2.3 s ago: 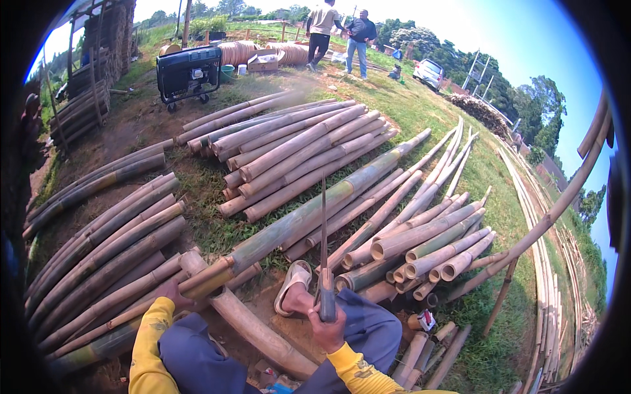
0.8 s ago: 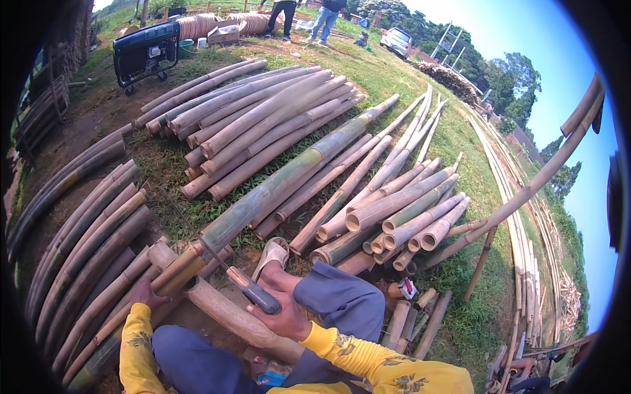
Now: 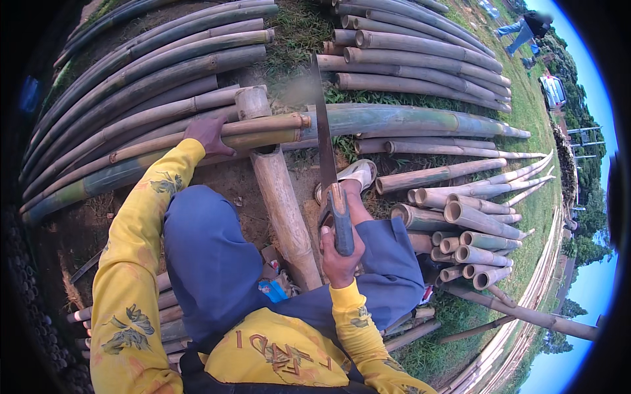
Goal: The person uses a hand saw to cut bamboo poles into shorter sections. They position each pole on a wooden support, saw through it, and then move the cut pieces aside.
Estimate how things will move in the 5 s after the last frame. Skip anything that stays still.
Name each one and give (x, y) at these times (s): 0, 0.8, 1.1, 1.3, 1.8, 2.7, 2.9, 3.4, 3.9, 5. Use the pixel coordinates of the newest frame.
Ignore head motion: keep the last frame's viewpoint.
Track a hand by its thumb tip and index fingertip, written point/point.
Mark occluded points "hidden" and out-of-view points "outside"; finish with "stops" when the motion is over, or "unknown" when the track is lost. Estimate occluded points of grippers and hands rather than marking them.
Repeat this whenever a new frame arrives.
hand saw: (327, 163) (323, 171) (321, 188) (325, 166) (324, 162) (321, 127) (320, 130) (317, 124) stops
thin bamboo measuring stick: (177, 140) (149, 148) (152, 148) (163, 145) (167, 143) (153, 139) (151, 122) (156, 120) stops
long green bamboo pole: (419, 121) (445, 118) (441, 117) (451, 123) (453, 124) (414, 116) (414, 116) (456, 125) (452, 120) (448, 122)
yellow-green bamboo section: (148, 165) (131, 172) (127, 174) (142, 168) (146, 167) (137, 166) (137, 166) (154, 158) stops
left hand: (231, 154)/(222, 121) (230, 155)/(219, 117) (226, 162)/(216, 124) (232, 160)/(223, 121) (234, 160)/(228, 119) (232, 130)/(222, 118) (202, 106)/(196, 105) (240, 148)/(233, 115) (237, 156)/(228, 128) (241, 155)/(231, 127)
right hand: (325, 229)/(330, 231) (320, 216)/(326, 213) (318, 241)/(322, 229) (320, 210)/(325, 206) (320, 207)/(324, 206) (324, 181)/(331, 188) (324, 181)/(329, 190) (319, 180)/(323, 180) (310, 176)/(317, 180) (313, 177)/(319, 176)

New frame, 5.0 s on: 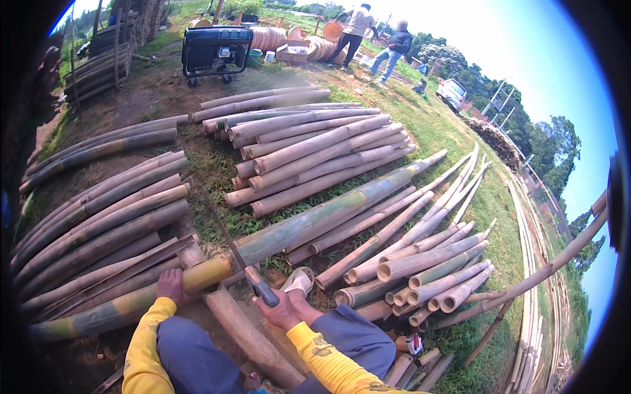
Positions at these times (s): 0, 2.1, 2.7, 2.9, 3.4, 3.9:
hand saw: (239, 256) (272, 314) (249, 268) (271, 310) (275, 319) (271, 319)
long green bamboo pole: (340, 208) (306, 222) (312, 220) (305, 220) (302, 221) (328, 209)
yellow-green bamboo section: (128, 306) (128, 306) (134, 299) (132, 304) (132, 304) (140, 300)
left hand: (195, 297)/(180, 275) (192, 299)/(178, 278) (192, 293)/(180, 271) (191, 297)/(176, 275) (188, 298)/(175, 276) (182, 297)/(170, 274)
right hand: (253, 299)/(259, 297) (291, 354)/(293, 351) (265, 310)/(271, 314) (293, 355)/(297, 354) (298, 364)/(298, 356) (299, 368)/(298, 361)

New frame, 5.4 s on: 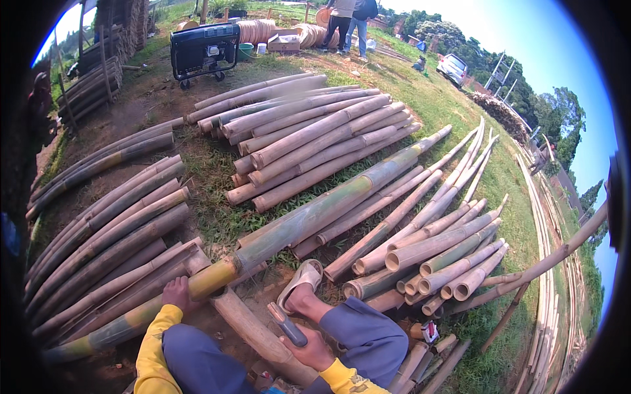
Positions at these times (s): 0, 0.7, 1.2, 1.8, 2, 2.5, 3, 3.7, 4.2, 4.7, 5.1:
hand saw: (268, 300) (294, 321) (287, 316) (271, 297) (251, 274) (257, 281) (254, 277) (290, 324) (289, 322) stops
long green bamboo pole: (345, 195) (307, 214) stops
right hand: (282, 338)/(286, 330) (327, 374)/(326, 367) (321, 366)/(320, 357) (298, 342)/(302, 340) (277, 321)/(282, 320) (279, 323)/(284, 323) (276, 319)/(281, 318) (320, 368)/(319, 358) (321, 366)/(317, 355) (317, 367)/(316, 358) (315, 362)/(315, 354)

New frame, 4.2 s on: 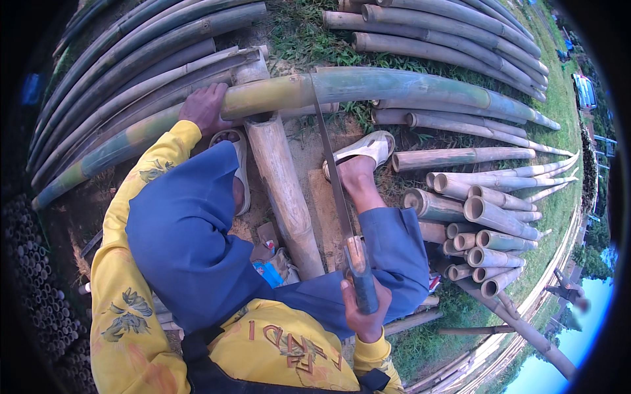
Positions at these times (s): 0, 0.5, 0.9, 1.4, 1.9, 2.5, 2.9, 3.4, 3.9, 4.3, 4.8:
hand saw: (341, 202) (339, 200) (340, 193) (340, 202) (339, 198) (333, 193) (332, 189) (332, 190) (333, 193) (323, 138) (336, 173)
long green bamboo pole: (429, 89) (429, 88) (429, 86) (429, 89) (429, 88) (427, 88) (427, 86) (428, 88) (431, 88) (432, 87) (447, 87)
right hand: (346, 279)/(351, 264) (341, 278)/(347, 267) (341, 268)/(347, 259) (344, 276)/(350, 260) (340, 273)/(346, 261) (335, 260)/(339, 249) (332, 259)/(335, 253) (332, 257)/(336, 249) (331, 262)/(337, 247) (324, 199)/(327, 197) (342, 234)/(346, 229)

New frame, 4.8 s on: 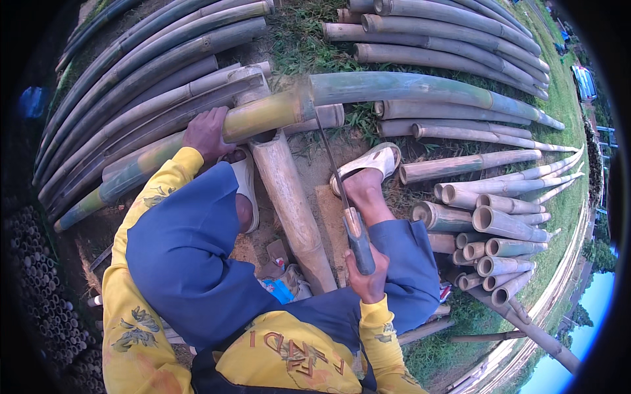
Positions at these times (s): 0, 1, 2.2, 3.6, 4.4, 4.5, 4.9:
hand saw: (341, 189) (427, 322) (384, 291) hidden hidden hidden hidden
yellow-green bamboo section: (166, 151) (156, 162) (147, 213) (137, 185) (123, 70) (145, 41) outside
left hand: (233, 142)/(227, 109) (236, 131)/(223, 96) (86, 239)/(135, 188) (104, 193)/(116, 192) (75, 104)/(79, 114) (87, 100)/(78, 111) (135, 124)/(133, 116)
right hand: (349, 251)/(353, 246) (410, 349)/(414, 351) (331, 318)/(342, 314) (347, 108)/(344, 116) (321, 13)/(322, 18) outside outside

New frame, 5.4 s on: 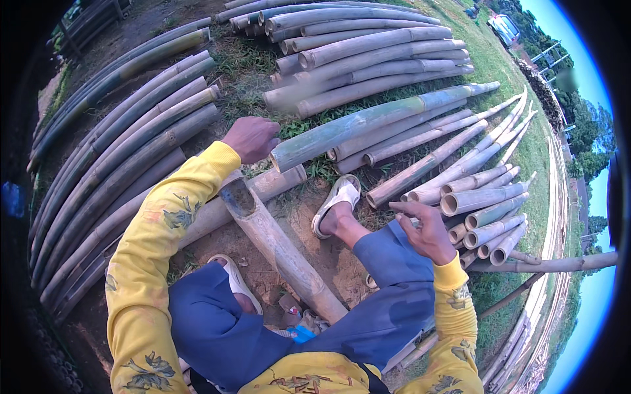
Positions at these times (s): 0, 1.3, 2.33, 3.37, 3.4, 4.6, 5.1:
long green bamboo pole: (385, 113) (435, 105) (274, 190) (245, 240) (242, 243) (206, 221) (175, 236)
left hand: (275, 142)/(272, 135) (355, 145)/(343, 121) (102, 309)/(86, 282) (157, 314)/(128, 279) (155, 316)/(126, 282) (107, 260)/(97, 241) (150, 224)/(139, 222)
right hand: (402, 217)/(393, 203) (411, 249)/(418, 234) (397, 247)/(404, 230) (374, 174)/(356, 143) (378, 173)/(357, 144) (185, 227)/(179, 222) (192, 191)/(190, 177)

